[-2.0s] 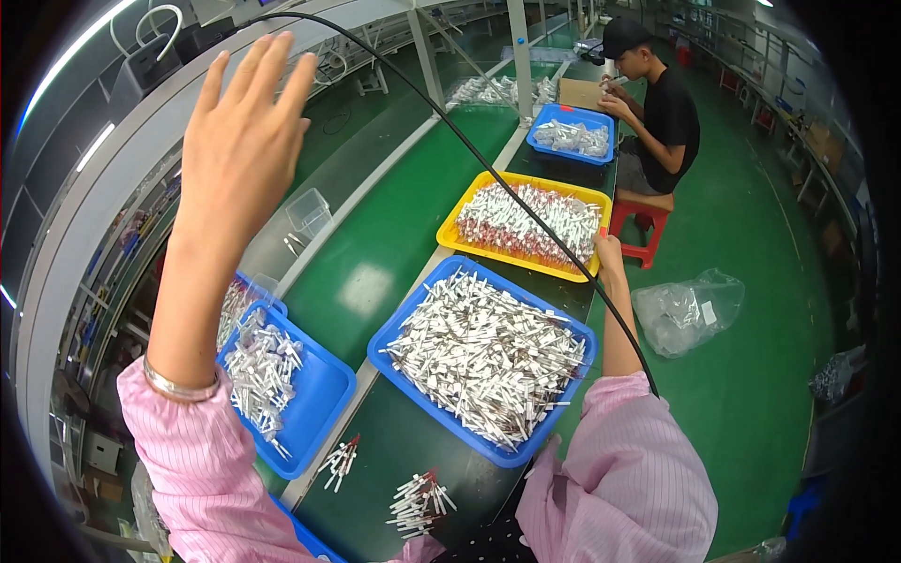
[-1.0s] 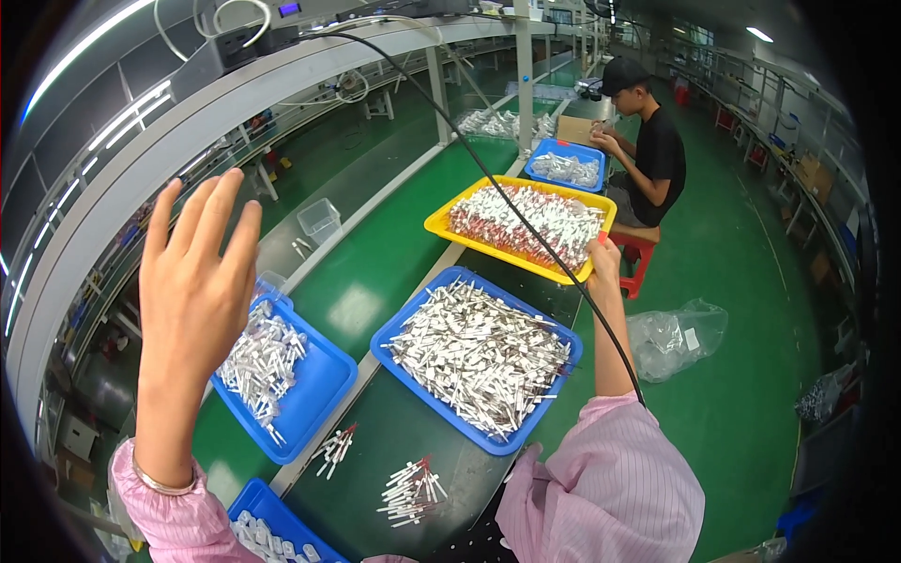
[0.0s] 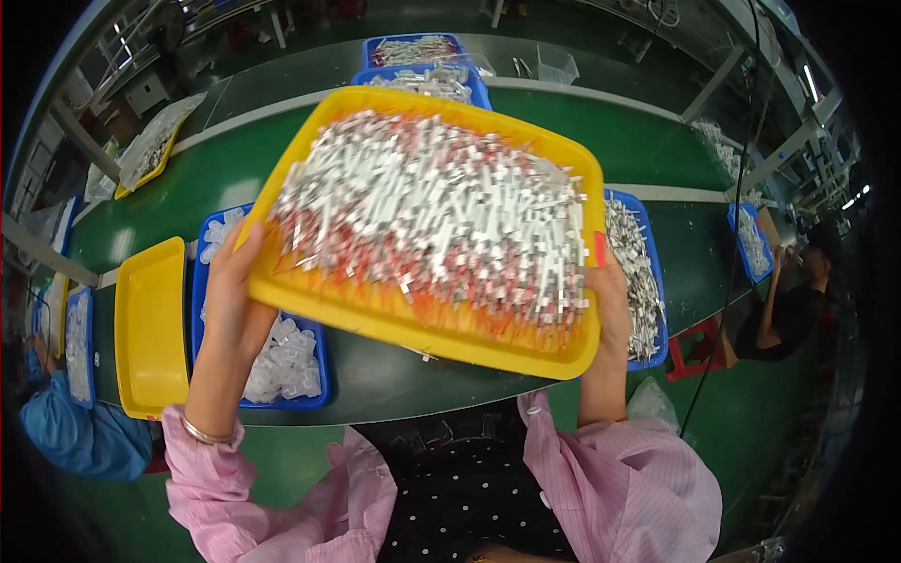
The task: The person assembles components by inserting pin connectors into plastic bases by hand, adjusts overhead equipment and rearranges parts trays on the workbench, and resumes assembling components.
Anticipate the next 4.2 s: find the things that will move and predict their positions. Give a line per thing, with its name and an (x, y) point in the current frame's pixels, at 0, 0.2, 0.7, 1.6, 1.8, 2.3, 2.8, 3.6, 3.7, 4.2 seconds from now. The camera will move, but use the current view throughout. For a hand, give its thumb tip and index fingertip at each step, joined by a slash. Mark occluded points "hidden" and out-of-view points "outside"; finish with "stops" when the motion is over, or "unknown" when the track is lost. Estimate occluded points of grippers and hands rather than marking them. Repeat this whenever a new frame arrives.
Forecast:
yellow tray of red-wired pins: (429, 228) (408, 260) (366, 287) (342, 308) (372, 292) (362, 294) (369, 294) (229, 384) (240, 396) (294, 405)
larger bunch of white pins: hidden hidden hidden hidden hidden hidden hidden (436, 315) (432, 311) (432, 269)
left hand: (252, 222)/(281, 209) (220, 307)/(237, 280) (224, 376)/(230, 347) (215, 393)/(224, 365) (225, 365)/(238, 335) (222, 375)/(232, 346) (220, 390)/(232, 364) (200, 527)/(196, 503) (208, 534)/(204, 510) (229, 533)/(228, 510)
right hand: (579, 267)/(573, 230) (545, 277)/(536, 248) (767, 468)/(781, 421) (801, 387)/(798, 371) (788, 407)/(784, 392) (629, 394)/(576, 357) (584, 313)/(553, 292) (426, 350)/(435, 293) (427, 335)/(429, 297) (453, 280)/(431, 253)

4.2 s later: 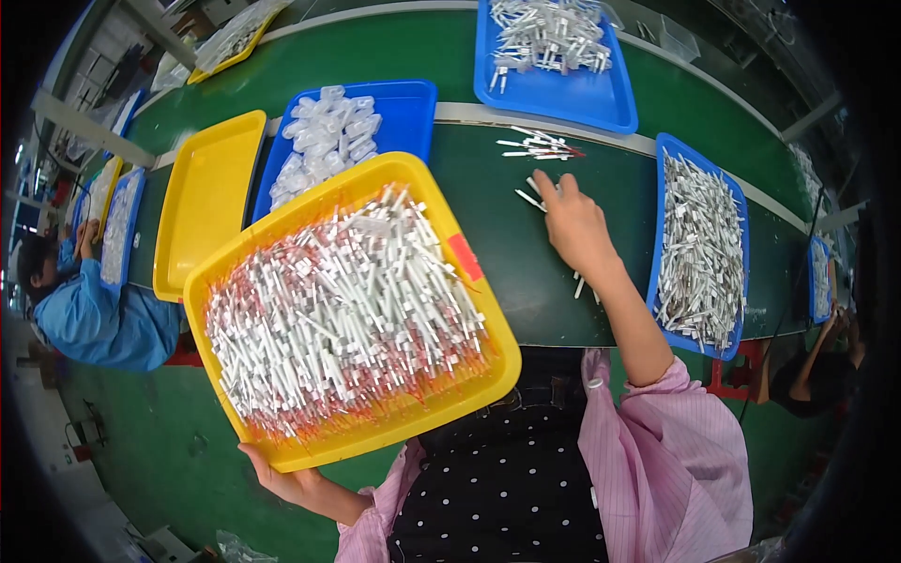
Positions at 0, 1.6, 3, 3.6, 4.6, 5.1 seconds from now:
yellow tray of red-wired pins: (349, 312) (349, 288) (362, 295) (369, 298) (450, 285) (498, 269)
smaller bunch of white pins: (538, 145) (538, 145) (524, 161) (567, 142) hidden hidden
clear base with fitted pins: (370, 228) (370, 228) (370, 228) (370, 228) (534, 235) (611, 211)
left hand: (241, 446)/(245, 419) (239, 426)/(245, 398) (235, 424)/(243, 390) (235, 423)/(245, 390) (274, 381)/(293, 349) (313, 344)/(335, 316)
right hand: (560, 212)/(544, 178) (606, 269)/(606, 252) (535, 171)/(536, 162) (569, 149)/(575, 151) (560, 241)/(560, 226) (639, 215)/(627, 202)

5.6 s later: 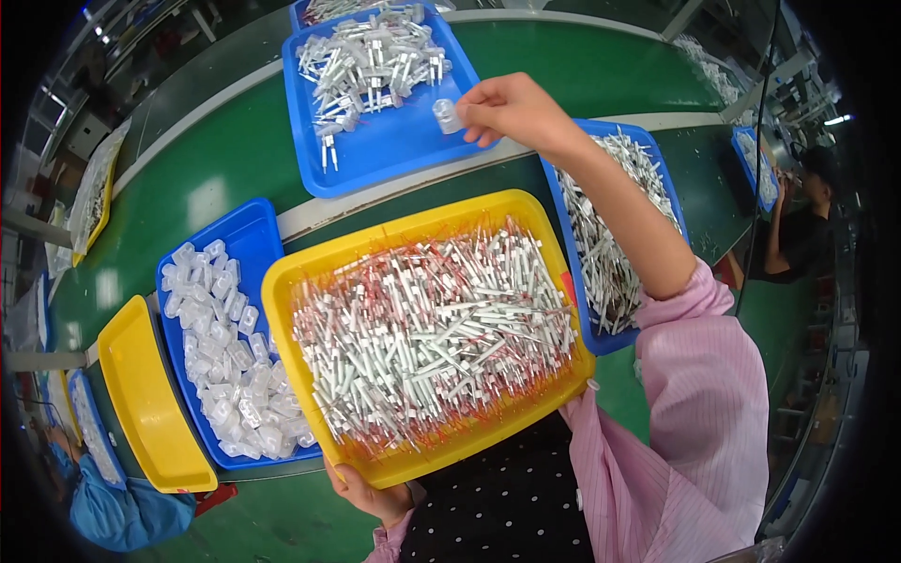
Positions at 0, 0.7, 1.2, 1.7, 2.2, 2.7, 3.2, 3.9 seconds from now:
yellow tray of red-wired pins: (428, 338) (453, 321) stops
clear base with fitted pins: (448, 115) (403, 134) stops
black cable: (757, 204) (757, 204) (757, 204) (779, 371) (833, 279) (777, 258) (763, 209) (719, 214)
left hand: (334, 471)/(327, 435) (362, 434)/(361, 440) (289, 439)/(293, 441) (266, 420)/(278, 427) (267, 434)/(274, 439) (287, 435)/(288, 426) (304, 460)/(309, 468) (248, 421)/(237, 414)
right hand: (461, 116)/(461, 120) (615, 227)/(623, 239) (570, 362)/(564, 356) (735, 434)/(800, 386) (835, 248)/(829, 242) (764, 214)/(776, 171) (730, 194)/(736, 169) (637, 248)/(637, 240)

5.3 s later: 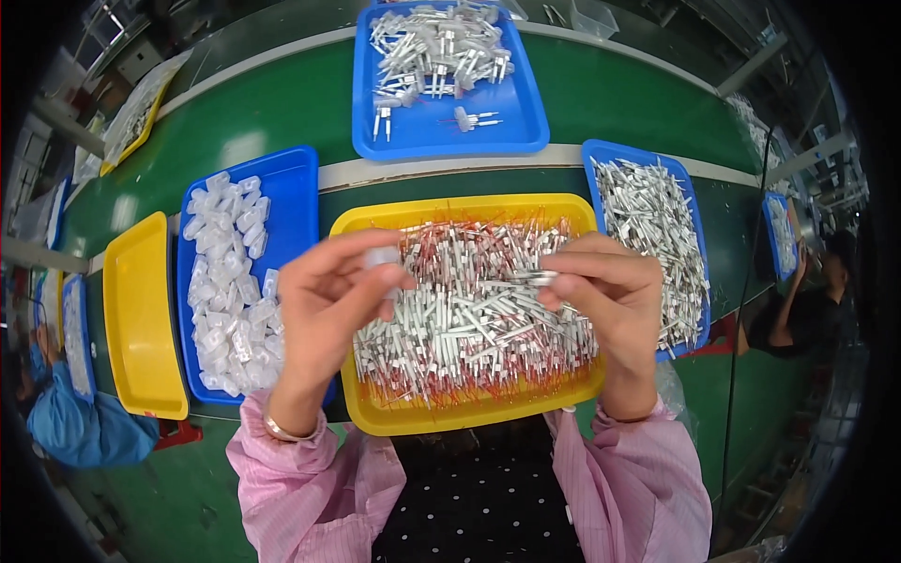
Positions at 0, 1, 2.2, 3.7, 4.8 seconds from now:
clear plastic base: (380, 259) (444, 282) (460, 307) (436, 276) (443, 291)
white pin with brown wire: (538, 277) (507, 297) (478, 310) (485, 289) (496, 302)
white pin with red wire: hidden hidden hidden (521, 300) (500, 316)
left hand: (383, 274)/(384, 235) (433, 296)/(451, 250) (466, 328)/(464, 288) (427, 293)/(442, 256) (450, 318)/(445, 276)
right hand: (559, 281)/(549, 257) (534, 303)/(530, 281) (500, 305)/(498, 298) (525, 304)/(521, 282) (472, 315)/(478, 290)

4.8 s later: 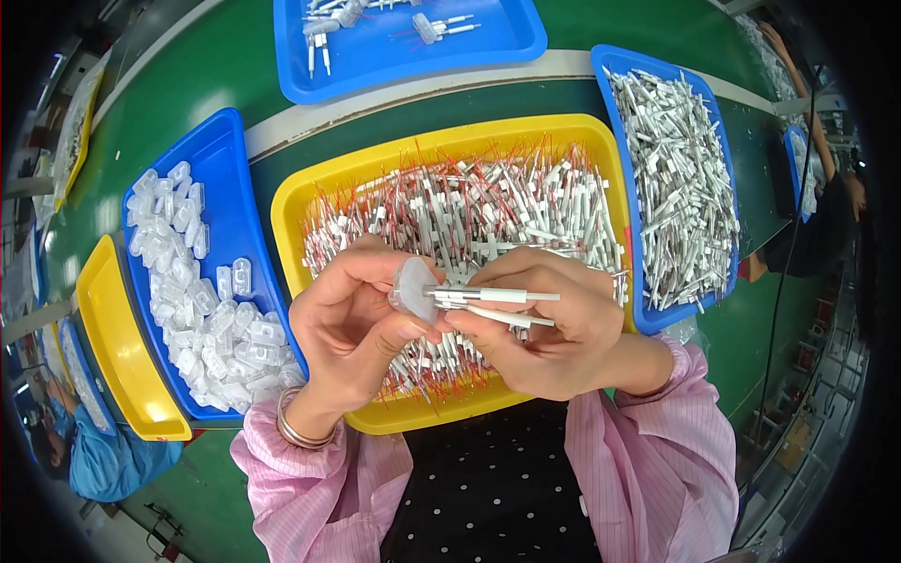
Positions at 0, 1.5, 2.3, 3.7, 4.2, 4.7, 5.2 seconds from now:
clear plastic base: (414, 289) (343, 61) stops
clear plastic base: hidden hidden (379, 243) (402, 248) (412, 264) (428, 277) (443, 291)
white pin with brown wire: (493, 294) (371, 54) stops
white pin with red wire: (500, 315) (373, 63) stops
white pin with brown wire: hidden hidden (686, 160) (552, 252) (547, 276) (511, 277) (475, 289)
left hand: (428, 325)/(414, 266) (170, 228)/(171, 217) (345, 247)/(390, 168) (358, 262)/(398, 193) (403, 288)/(416, 215) (422, 304)/(431, 233) (453, 326)/(448, 258)
right hand: (460, 318)/(463, 288) (680, 198)/(683, 180) (693, 157)/(694, 157) (545, 257)/(555, 233) (538, 277)/(555, 254) (522, 287)/(527, 250) (502, 281)/(492, 275)

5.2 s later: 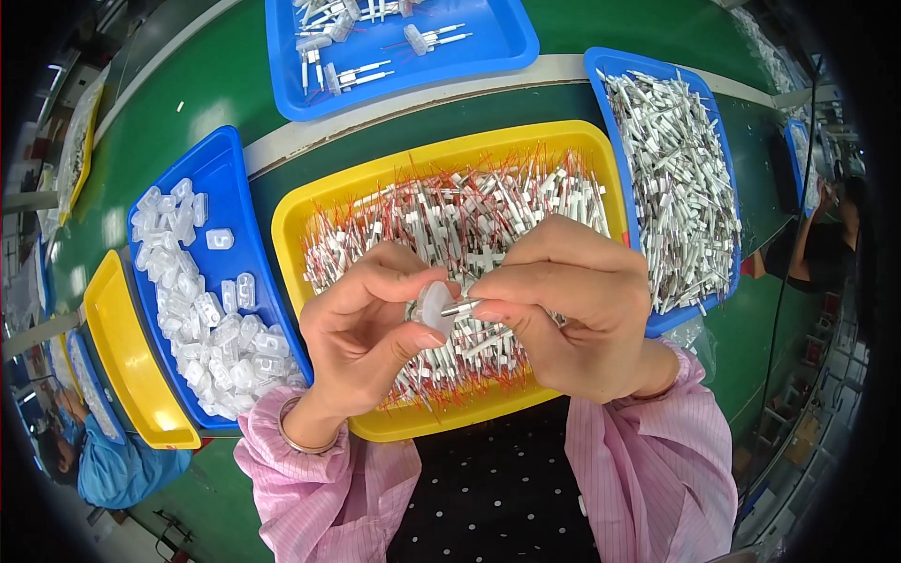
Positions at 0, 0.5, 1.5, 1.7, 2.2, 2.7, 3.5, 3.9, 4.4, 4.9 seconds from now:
clear plastic base: (435, 310) (421, 319) (355, 243) (383, 270) (392, 281) (393, 281) (407, 288) (410, 284) (396, 121) (363, 75)
white pin with brown wire: (466, 307) (454, 312) (395, 228) (434, 285) (462, 294) (467, 289) (489, 296) (490, 276) (457, 100) hidden
white pin with red wire: hidden hidden (525, 316) (552, 279) (541, 320) (517, 336) (511, 302) (478, 287) (461, 123) hidden
left hand: (447, 343)/(439, 277) (444, 350)/(420, 289) (334, 262)/(349, 196) (375, 307)/(393, 226) (391, 319)/(397, 239) (394, 319)/(401, 242) (420, 329)/(418, 257) (420, 325)/(412, 265) (399, 148)/(397, 129) (254, 153)/(255, 142)
right hand: (494, 298)/(482, 293) (493, 301)/(480, 299) (513, 332)/(506, 315) (538, 306)/(526, 263) (514, 320)/(512, 290) (506, 329)/(504, 305) (491, 311)/(486, 281) (462, 311)/(463, 280) (588, 227)/(588, 190) (673, 192)/(675, 179)

